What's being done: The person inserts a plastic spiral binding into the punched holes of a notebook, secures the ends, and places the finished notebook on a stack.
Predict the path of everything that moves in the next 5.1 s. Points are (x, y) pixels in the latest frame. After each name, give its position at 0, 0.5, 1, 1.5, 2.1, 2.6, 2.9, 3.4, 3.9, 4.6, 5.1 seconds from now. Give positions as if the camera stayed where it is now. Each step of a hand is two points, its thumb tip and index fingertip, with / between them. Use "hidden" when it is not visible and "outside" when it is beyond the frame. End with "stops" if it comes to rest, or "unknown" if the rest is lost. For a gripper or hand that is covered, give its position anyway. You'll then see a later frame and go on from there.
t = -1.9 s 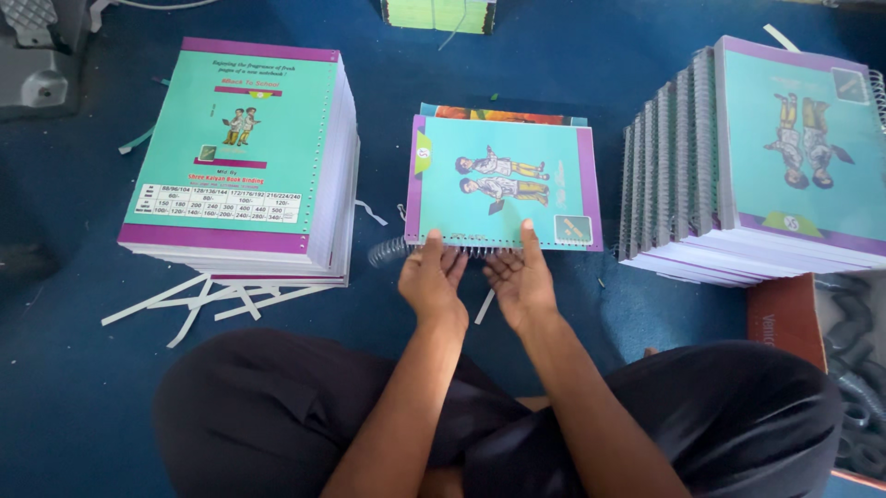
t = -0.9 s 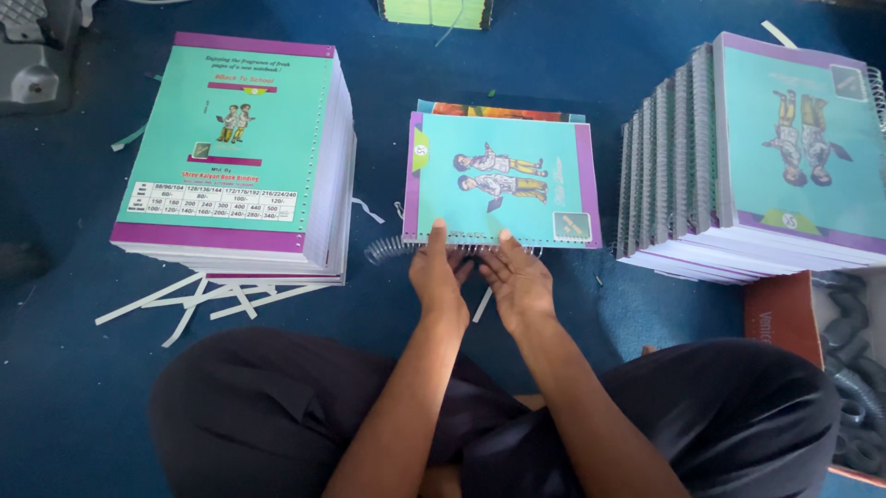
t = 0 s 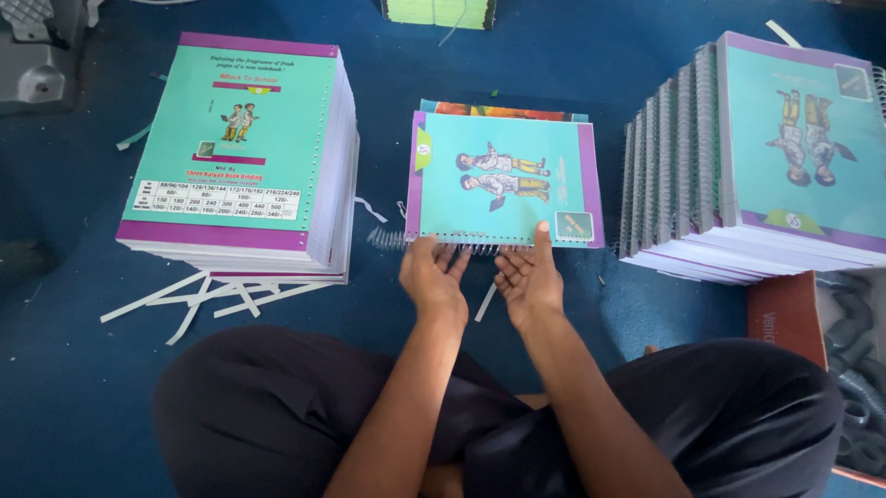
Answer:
left hand: (428, 233)/(434, 229) (430, 221)/(444, 236) (450, 223)/(446, 241) (433, 228)/(439, 238) (442, 227)/(443, 240) (431, 233)/(431, 231) (431, 222)/(430, 245) (450, 229)/(448, 234) (479, 237)/(471, 231) (430, 233)/(434, 228) (426, 224)/(432, 233)
right hand: (547, 223)/(513, 248) (508, 238)/(505, 238) (503, 241)/(504, 238) (518, 235)/(500, 236) (518, 233)/(503, 235) (520, 231)/(502, 242) (544, 231)/(512, 239) (555, 226)/(529, 243) (516, 234)/(518, 236) (522, 223)/(514, 242) (549, 233)/(525, 233)

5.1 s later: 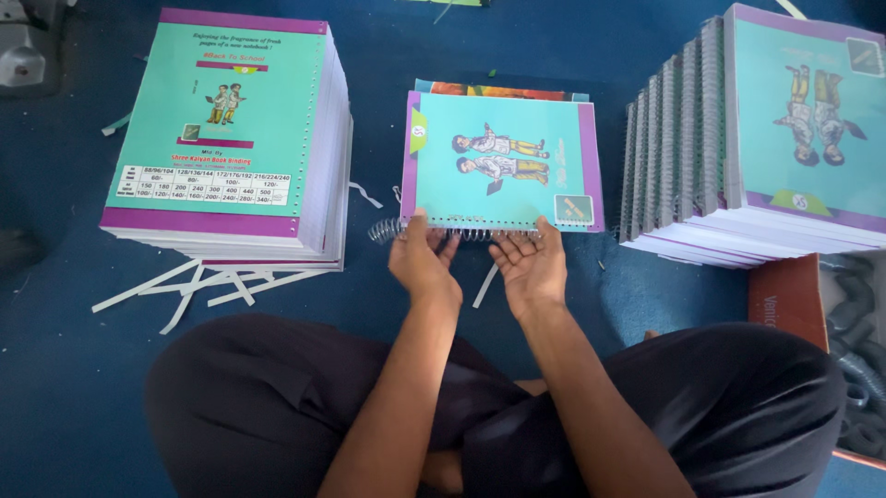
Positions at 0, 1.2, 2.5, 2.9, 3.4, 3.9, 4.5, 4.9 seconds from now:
left hand: (418, 212)/(424, 222) (429, 213)/(429, 232) (447, 223)/(446, 217) (447, 211)/(443, 232) (434, 217)/(436, 227) (412, 219)/(420, 220) (465, 226)/(453, 214) (438, 217)/(443, 218)
right hand: (544, 220)/(520, 220) (531, 212)/(515, 227) (562, 215)/(529, 227) (506, 226)/(506, 218) (507, 222)/(494, 216) (502, 217)/(495, 232) (512, 217)/(502, 232) (527, 225)/(515, 224)

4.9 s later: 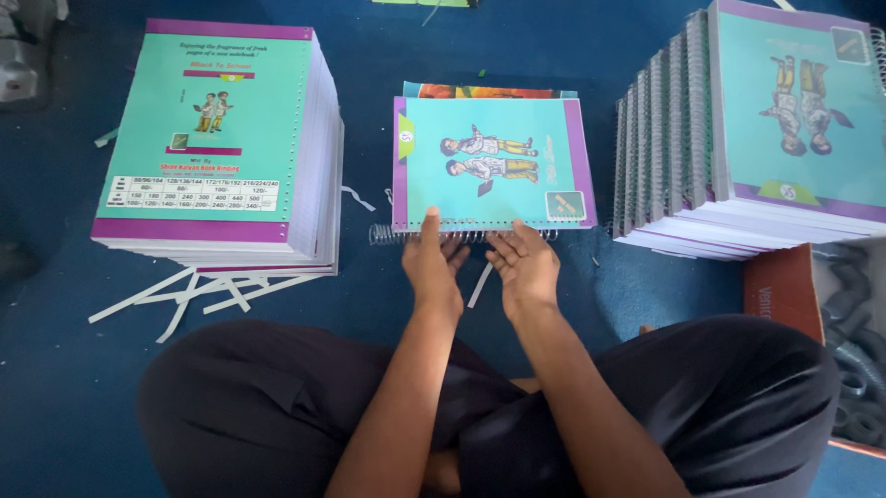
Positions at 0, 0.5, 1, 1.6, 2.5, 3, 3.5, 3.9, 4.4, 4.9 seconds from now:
left hand: (431, 217)/(437, 219) (414, 214)/(418, 234) (423, 227)/(426, 219) (415, 227)/(420, 220) (444, 215)/(438, 227) (425, 219)/(428, 235) (433, 229)/(429, 220) (432, 213)/(431, 233) (417, 219)/(430, 224) (429, 229)/(425, 218)
right hand: (521, 223)/(509, 222) (541, 214)/(517, 223) (552, 214)/(520, 231) (562, 215)/(530, 234) (498, 228)/(499, 219) (499, 226)/(491, 222) (493, 219)/(490, 231) (492, 229)/(489, 222) (507, 218)/(491, 226) (526, 209)/(506, 229)

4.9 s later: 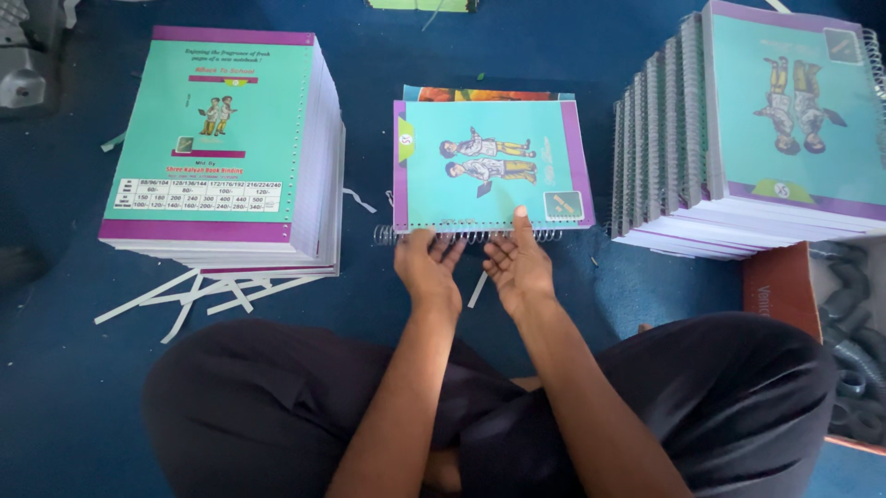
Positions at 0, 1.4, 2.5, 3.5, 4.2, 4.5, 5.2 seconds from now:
left hand: (427, 230)/(424, 219) (417, 225)/(425, 221) (410, 217)/(425, 230) (433, 229)/(430, 221) (421, 222)/(423, 233) (413, 219)/(425, 229) (422, 228)/(430, 223)
right hand: (523, 209)/(504, 229) (538, 209)/(517, 232) (509, 225)/(505, 224) (564, 215)/(536, 222) (541, 215)/(523, 219) (512, 221)/(511, 225) (485, 220)/(486, 228)

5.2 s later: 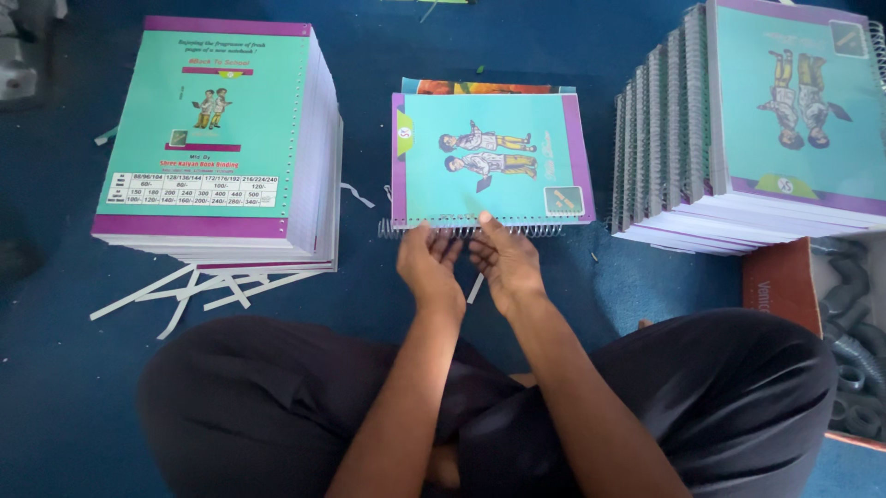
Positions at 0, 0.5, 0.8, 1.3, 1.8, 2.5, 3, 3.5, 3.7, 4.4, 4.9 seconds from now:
left hand: (419, 224)/(428, 219) (403, 220)/(423, 223) (405, 218)/(425, 222) (455, 223)/(446, 216) (461, 223)/(444, 218) (429, 212)/(431, 229) (409, 220)/(417, 214) (418, 207)/(419, 230) (401, 221)/(418, 217) (448, 221)/(445, 214) (465, 219)/(459, 214)
right hand: (483, 216)/(484, 224) (494, 220)/(496, 223) (506, 220)/(498, 218) (514, 216)/(506, 222) (519, 210)/(518, 222) (578, 218)/(546, 215) (577, 213)/(548, 216) (523, 219)/(517, 214) (521, 210)/(517, 217) (505, 206)/(499, 218) (514, 213)/(514, 216)

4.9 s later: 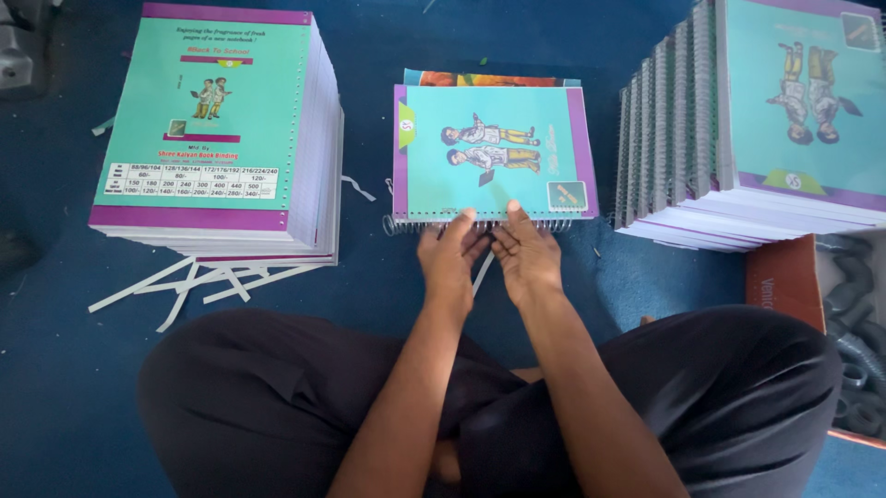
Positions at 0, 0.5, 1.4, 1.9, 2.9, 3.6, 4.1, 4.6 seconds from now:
left hand: (465, 214)/(459, 209) (452, 208)/(452, 210) (403, 213)/(420, 211) (405, 208)/(419, 208) (416, 205)/(422, 223) (420, 201)/(424, 220) (448, 204)/(443, 219) (409, 215)/(416, 215)
right hand: (515, 208)/(514, 212) (533, 207)/(528, 217) (558, 202)/(529, 211) (570, 200)/(540, 218) (540, 215)/(529, 207) (496, 217)/(502, 207) (492, 218)/(490, 211) (504, 207)/(493, 212)

